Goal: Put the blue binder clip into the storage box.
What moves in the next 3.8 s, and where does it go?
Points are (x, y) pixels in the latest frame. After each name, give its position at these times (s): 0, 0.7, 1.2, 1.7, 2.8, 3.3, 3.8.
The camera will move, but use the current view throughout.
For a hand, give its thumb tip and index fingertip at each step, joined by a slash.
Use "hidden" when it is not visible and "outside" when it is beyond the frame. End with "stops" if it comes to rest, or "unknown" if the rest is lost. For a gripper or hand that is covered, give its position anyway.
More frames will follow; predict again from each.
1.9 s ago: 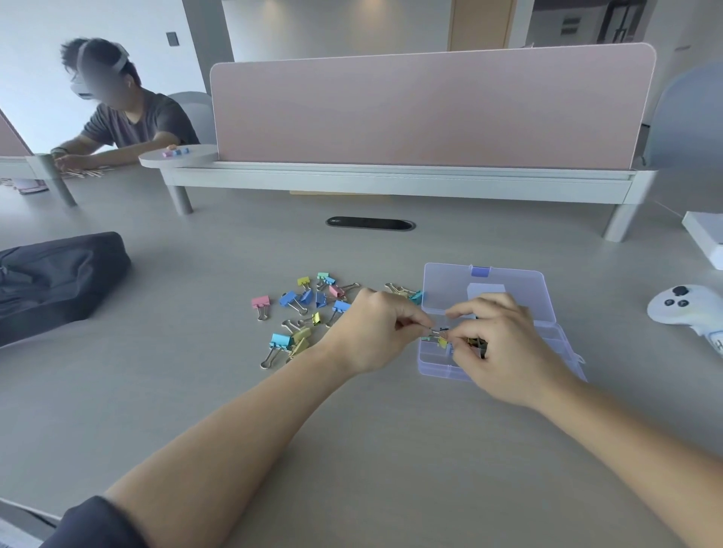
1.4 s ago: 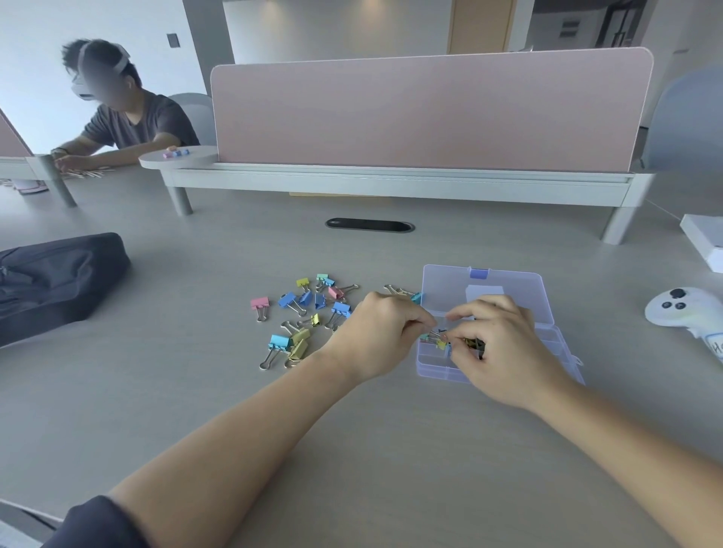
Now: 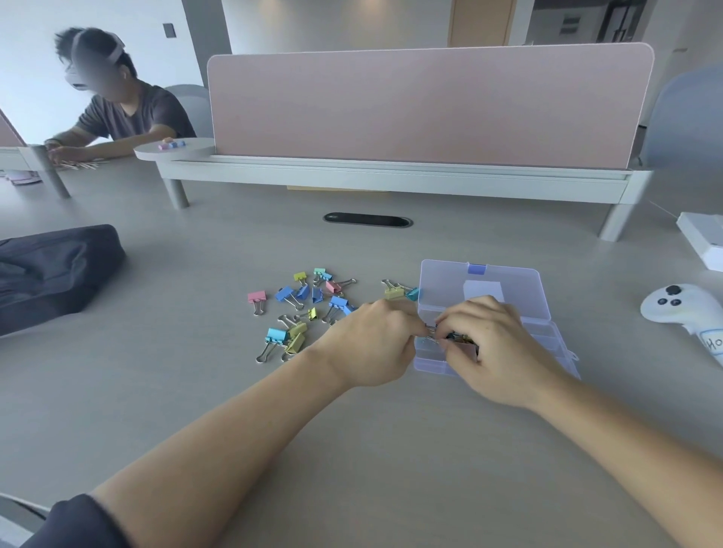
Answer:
clear purple storage box: (490, 321) (490, 321) (490, 321) (488, 320) (446, 332) stops
small yellow binder clip: (313, 313) (313, 313) (313, 313) hidden (417, 305) (464, 329) (511, 350)
left hand: (402, 333)/(435, 331) (393, 337)/(425, 330) (398, 333)/(426, 319) (325, 293)/(333, 300) (406, 303)/(415, 286) (446, 333)/(446, 310) (484, 327)/(482, 324)
right hand: (446, 339)/(437, 345) (448, 331)/(440, 335) (441, 339)/(439, 325) (439, 337)/(438, 315) (426, 300)/(426, 300) (469, 326)/(468, 323) (511, 350)/(507, 346)

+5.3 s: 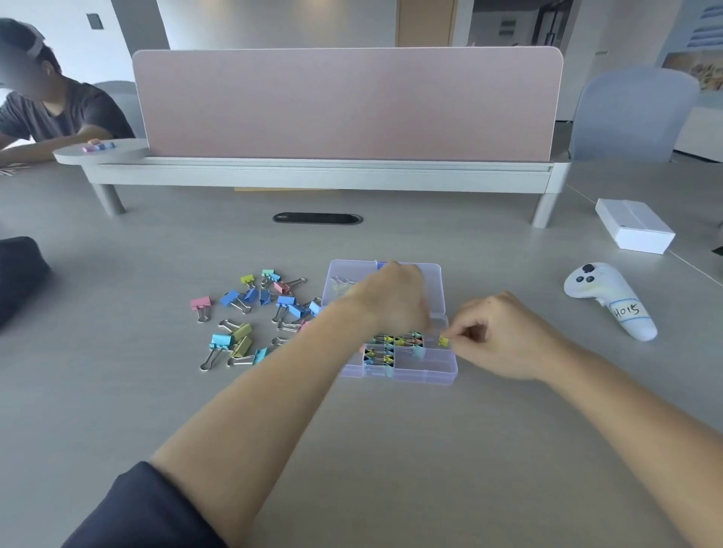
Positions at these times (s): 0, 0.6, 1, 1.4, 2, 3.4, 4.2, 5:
clear purple storage box: (385, 322) (370, 316) stops
small yellow binder clip: (444, 341) (432, 334) (432, 334) (432, 334) (433, 333) hidden (431, 336) (428, 336)
small light blue binder clip: (268, 273) hidden hidden hidden hidden hidden (429, 326) (422, 330)
left hand: (418, 312)/(401, 313) (263, 272)/(271, 286) (277, 276)/(282, 283) (280, 284)/(290, 280) (335, 258)/(354, 251) (408, 306)/(422, 318) (409, 312)/(417, 308) (378, 359)/(421, 327)
right hand: (455, 339)/(447, 349) (444, 333)/(429, 336) (443, 333)/(431, 336) (443, 332)/(430, 334) (443, 333)/(430, 334) (445, 331)/(423, 341) (443, 333)/(423, 338) (436, 333)/(433, 355)

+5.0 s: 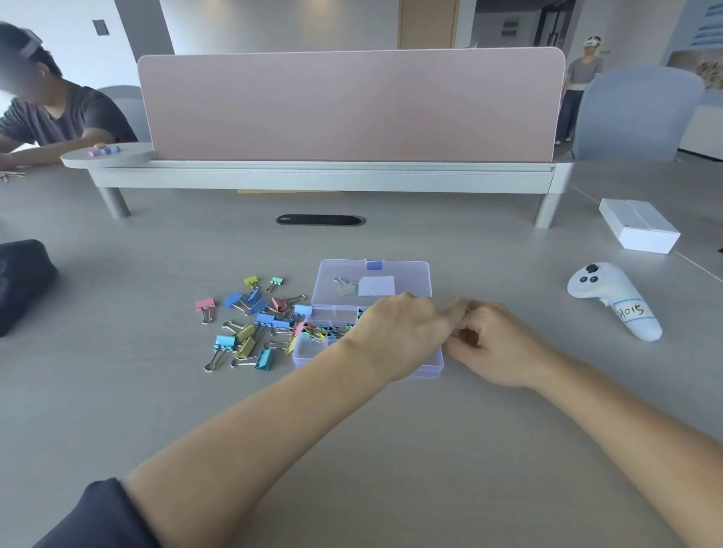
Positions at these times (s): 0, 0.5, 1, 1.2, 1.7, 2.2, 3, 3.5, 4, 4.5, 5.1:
small mint green binder clip: (277, 281) (277, 281) (325, 288) (347, 291) (413, 301) (438, 323) (433, 340) stops
left hand: (381, 360)/(423, 328) (361, 277)/(384, 250) (272, 285)/(281, 298) (270, 284)/(290, 276) (409, 311)/(422, 286) (435, 335)/(441, 303) (421, 316)/(421, 311) (423, 304)/(423, 296) (421, 317)/(423, 309) (321, 267)/(326, 272) (240, 282)/(258, 280)
right hand: (439, 334)/(436, 356) (437, 335)/(425, 344) (438, 335)/(429, 345) (438, 335)/(429, 345) (438, 321)/(439, 335) (437, 322)/(439, 320) (439, 331)/(429, 335) (454, 335)/(431, 335) (456, 339)/(442, 345) (451, 336)/(432, 338) (450, 336)/(431, 338)

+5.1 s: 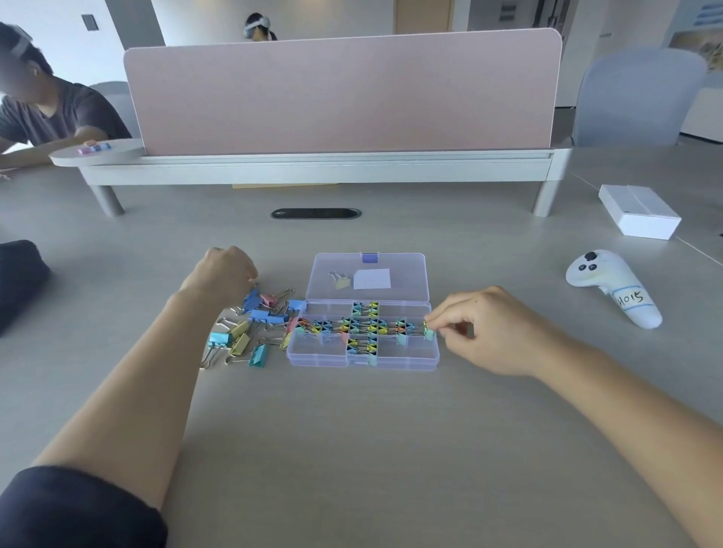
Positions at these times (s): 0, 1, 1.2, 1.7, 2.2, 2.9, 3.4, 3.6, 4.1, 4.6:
small yellow binder clip: hidden hidden (425, 321) (429, 325) (426, 326) (424, 326) (418, 328) (417, 329) stops
left hand: (234, 278)/(252, 276) (395, 298)/(404, 295) (415, 313)/(423, 317) (407, 316)/(424, 327) (402, 303)/(419, 292) (409, 315)/(418, 309) (410, 335)/(406, 321) (409, 334)/(406, 320) (408, 332)/(401, 322) (408, 328)/(401, 323)
right hand: (446, 328)/(427, 330) (442, 330)/(427, 331) (442, 331)/(428, 334) (442, 328)/(425, 329) (447, 321)/(433, 316) (421, 335)/(430, 317) (426, 331)/(427, 334) (425, 334)/(425, 342) (429, 325)/(421, 338) (430, 332)/(426, 342)

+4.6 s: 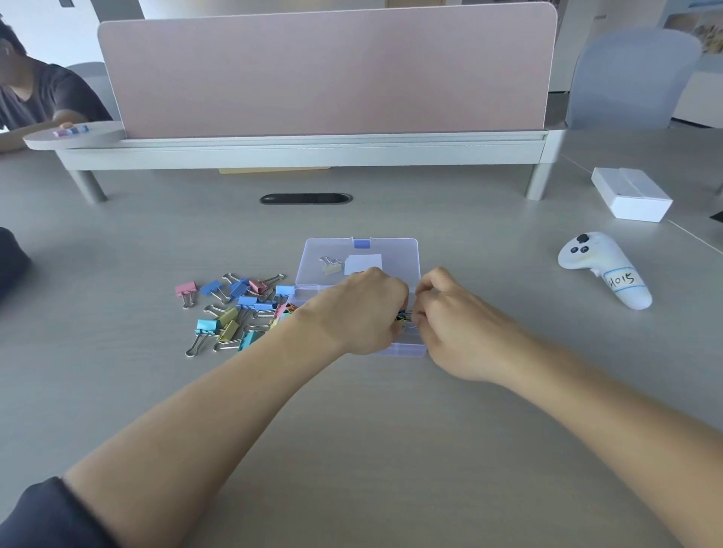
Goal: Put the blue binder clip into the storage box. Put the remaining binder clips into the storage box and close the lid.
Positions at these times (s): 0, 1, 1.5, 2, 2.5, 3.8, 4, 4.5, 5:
left hand: (400, 312)/(392, 308) (396, 316)/(382, 322) (399, 306)/(391, 310) (396, 311)/(388, 308) (406, 309)/(395, 294) (350, 268)/(342, 276) (292, 275)/(292, 279) (301, 306)/(311, 309) (298, 308)/(309, 306)
right hand: (422, 316)/(418, 326) (440, 324)/(431, 337) (443, 296)/(423, 301) (438, 305)/(419, 308) (444, 298)/(418, 306) (408, 317)/(393, 316) (399, 325)/(391, 320) (405, 305)/(395, 306) (408, 298)/(393, 301)

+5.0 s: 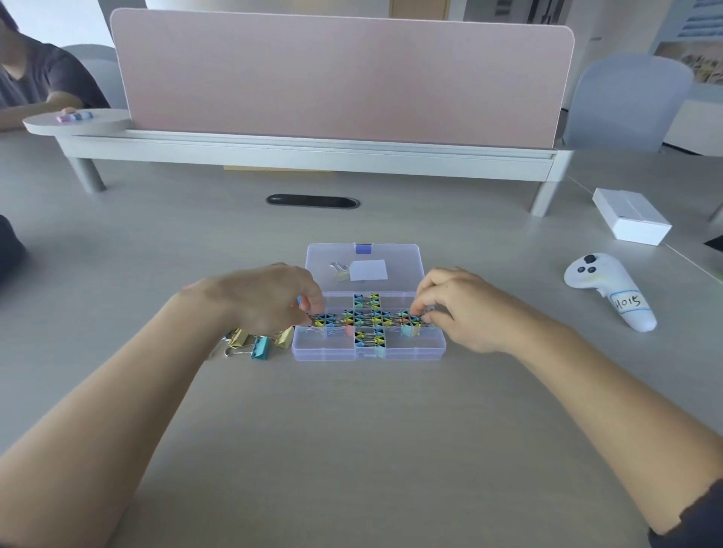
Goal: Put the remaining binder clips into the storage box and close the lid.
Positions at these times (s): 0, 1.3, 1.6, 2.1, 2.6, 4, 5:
small pink binder clip: hidden (263, 286) (258, 286) (275, 266) (306, 262) (338, 295) (357, 311)
left hand: (312, 315)/(323, 313) (242, 287)/(254, 285) (243, 280)/(257, 280) (262, 281)/(274, 269) (310, 284)/(310, 267) (297, 283)/(313, 283) (240, 276)/(282, 271)
right hand: (422, 309)/(406, 312) (276, 295)/(265, 298) (275, 287)/(259, 294) (284, 257)/(266, 258) (318, 248)/(305, 244) (340, 295)/(335, 294) (360, 300)/(369, 320)

